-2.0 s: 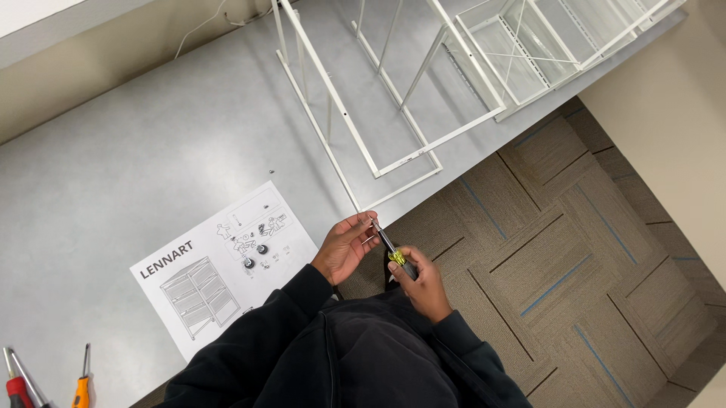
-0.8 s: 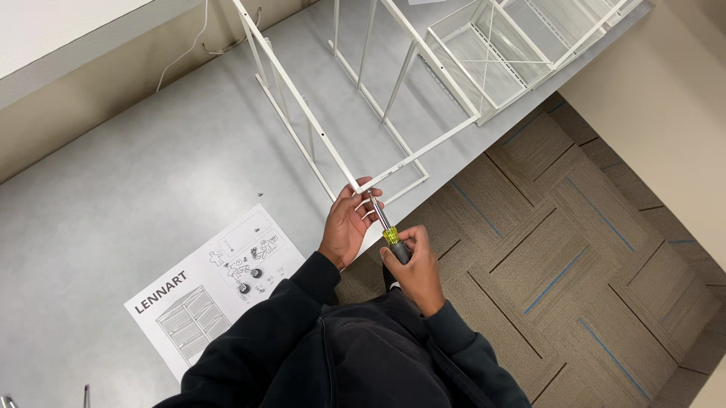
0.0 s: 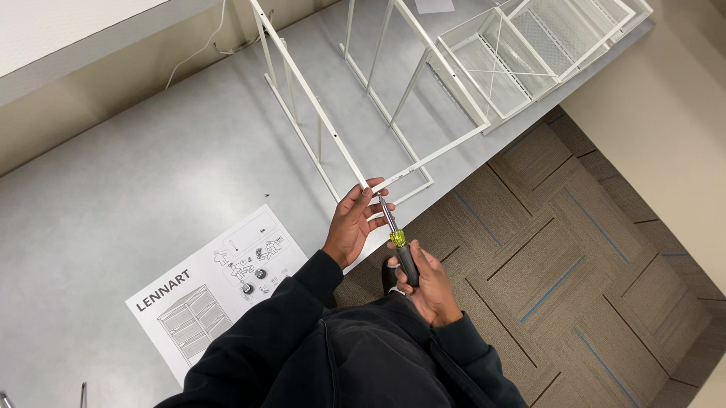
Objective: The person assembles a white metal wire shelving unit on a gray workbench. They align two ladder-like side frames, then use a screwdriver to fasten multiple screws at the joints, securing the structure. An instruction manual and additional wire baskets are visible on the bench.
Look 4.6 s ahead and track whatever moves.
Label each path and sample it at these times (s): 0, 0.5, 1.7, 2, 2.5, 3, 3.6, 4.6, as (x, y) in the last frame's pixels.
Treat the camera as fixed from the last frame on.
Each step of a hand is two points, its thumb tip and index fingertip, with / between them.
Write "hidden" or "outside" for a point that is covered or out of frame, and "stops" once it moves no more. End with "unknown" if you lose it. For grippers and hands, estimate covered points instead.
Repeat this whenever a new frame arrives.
right hand: (413, 240)/(393, 247) (411, 245)/(388, 251) (414, 240)/(387, 259) (403, 250)/(415, 246) (413, 246)/(400, 251) (408, 245)/(407, 246) (418, 241)/(390, 248) (415, 242)/(395, 237)

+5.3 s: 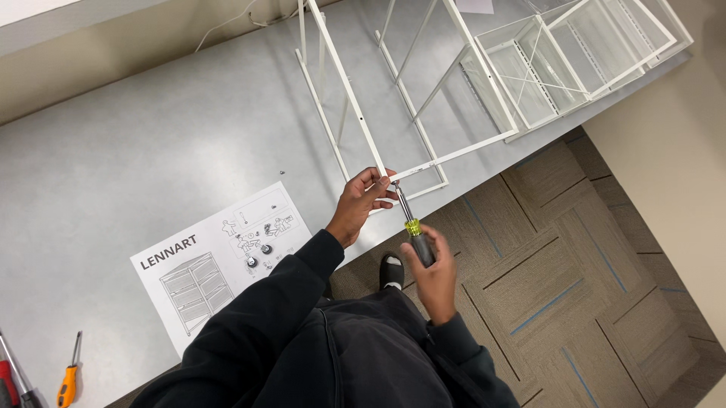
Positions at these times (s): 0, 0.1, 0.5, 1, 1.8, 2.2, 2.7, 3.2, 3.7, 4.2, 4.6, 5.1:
yellow and black screwdriver: (414, 228) (414, 229) (409, 231) (403, 230) (363, 267) (373, 274) (383, 285) (394, 280) (431, 273) (451, 265) (456, 256) (455, 251)
small metal screw: (396, 184) (395, 184) (391, 185) (385, 186) (333, 182) stops
small metal screw: hidden hidden hidden hidden hidden hidden hidden hidden (416, 224) (438, 219) (438, 211) (445, 208)
left hand: (387, 177)/(395, 173) (387, 179)/(394, 174) (383, 179)/(391, 175) (378, 179)/(385, 177) (279, 197)/(286, 198) (234, 253)/(237, 249) (248, 235)/(249, 230) (291, 222)/(295, 218) (413, 225)/(419, 222) (434, 218)/(439, 214) (437, 209)/(441, 206) (443, 204)/(448, 204)
right hand: (404, 246)/(422, 228) (409, 246)/(425, 228) (397, 246)/(419, 225) (395, 245)/(410, 226) (360, 281)/(355, 279) (370, 287)/(366, 286) (382, 300)/(373, 292) (392, 296)/(382, 284) (427, 291)/(427, 271) (449, 283)/(449, 265) (451, 271)/(454, 257) (451, 265)/(443, 258)

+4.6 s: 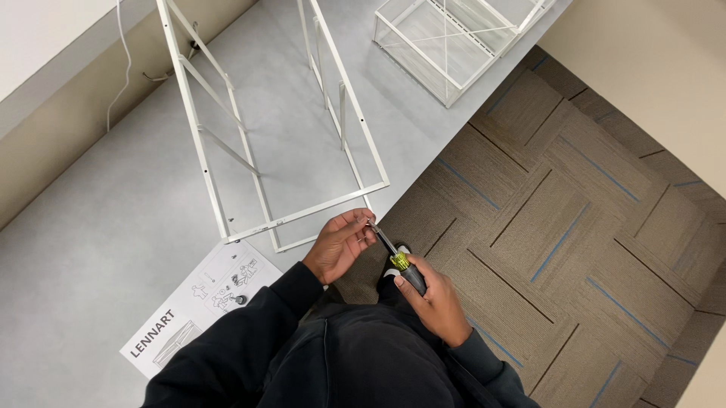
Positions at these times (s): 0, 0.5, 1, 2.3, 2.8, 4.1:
yellow and black screwdriver: (400, 261) (398, 256) (398, 245) (397, 239) stops
small metal screw: (369, 222) (378, 214) (382, 199) stops
left hand: (367, 221)/(371, 215) (374, 212)/(381, 208) (378, 200)/(388, 196) (377, 170)/(394, 181) stops
right hand: (397, 281)/(402, 260) (395, 274)/(390, 265) (392, 262)/(387, 253) (387, 258)/(397, 248) (398, 253)/(379, 250) (411, 242)/(383, 255)

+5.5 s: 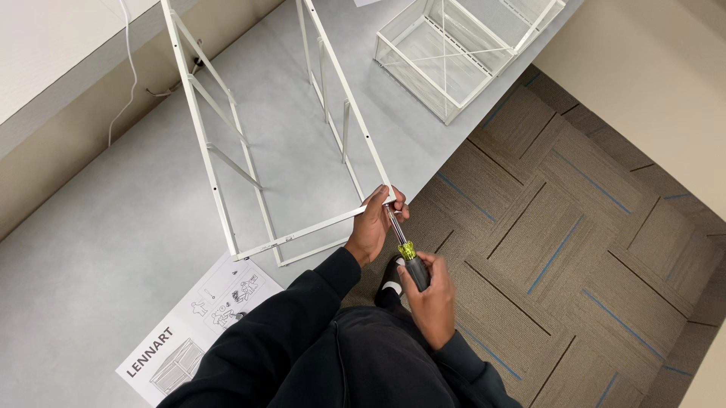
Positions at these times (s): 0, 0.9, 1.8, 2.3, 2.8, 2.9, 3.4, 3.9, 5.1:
right hand: (401, 270)/(418, 257) (397, 269)/(414, 250) (394, 270)/(407, 252) (390, 269)/(411, 240) (399, 260)/(409, 250) (398, 264)/(415, 249) (398, 258)/(415, 247) (396, 259)/(411, 247) (395, 255)/(411, 240)

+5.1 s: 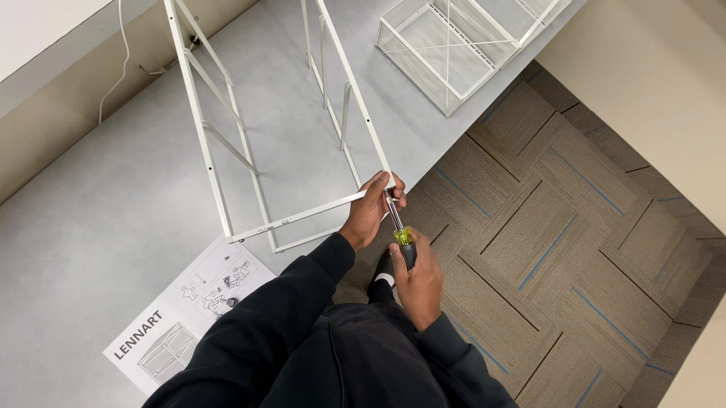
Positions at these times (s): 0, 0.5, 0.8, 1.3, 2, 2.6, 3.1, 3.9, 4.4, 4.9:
yellow and black screwdriver: (403, 236) (403, 236) (398, 237) (398, 237) (400, 235) (403, 233) (417, 224) (321, 274) (317, 274) (327, 271)
small metal screw: (240, 240) (240, 240) (240, 240) (240, 240) (240, 240) (240, 240) (240, 240) (240, 240) (256, 244) (283, 238)
left hand: (386, 174)/(400, 186) (385, 173)/(400, 185) (386, 173)/(401, 185) (388, 173)/(403, 186) (390, 169)/(405, 182) (392, 167)/(407, 181) (316, 211)/(327, 193) (263, 218)/(296, 211) (271, 221)/(299, 210) (281, 222)/(306, 209)
right hand: (390, 244)/(407, 230) (397, 246)/(412, 233) (412, 240)/(389, 247) (394, 244)/(392, 236) (391, 238)/(401, 216) (412, 234)/(399, 226) (424, 228)/(422, 226) (312, 286)/(322, 271) (308, 285)/(322, 265) (325, 284)/(336, 277)

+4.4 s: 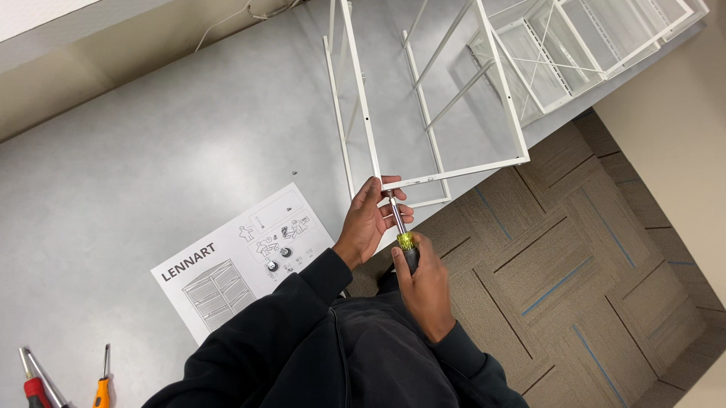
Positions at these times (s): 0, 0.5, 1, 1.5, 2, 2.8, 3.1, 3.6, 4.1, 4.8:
yellow and black screwdriver: (405, 240) (411, 240) (415, 248) (428, 227) (418, 175) (588, 146) (555, 138) (463, 210) (421, 255) (416, 258)
white metal shelving frame: (416, 83) (419, 85) (428, 92) (424, 100) (424, 104) (440, 95) (417, 96) (416, 90) (417, 95) (415, 99)
small metal screw: (390, 192) (397, 195) (407, 201) (408, 207) hidden hidden hidden hidden hidden hidden
left hand: (374, 180)/(397, 177) (384, 183)/(404, 178) (393, 190)/(412, 186) (394, 214)/(401, 213) (348, 211)/(347, 212) (363, 192)/(376, 200) (372, 180)/(384, 188) (384, 178)/(389, 183) (390, 206)/(405, 209) (389, 208)/(405, 207)
right hand: (397, 248)/(409, 233) (409, 251)/(417, 248) (426, 246)/(412, 260) (410, 224)/(413, 218) (400, 177)/(411, 200) (562, 142)/(564, 153) (549, 126)/(539, 146) (465, 206)/(451, 218) (415, 263)/(412, 265) (408, 265)/(406, 267)

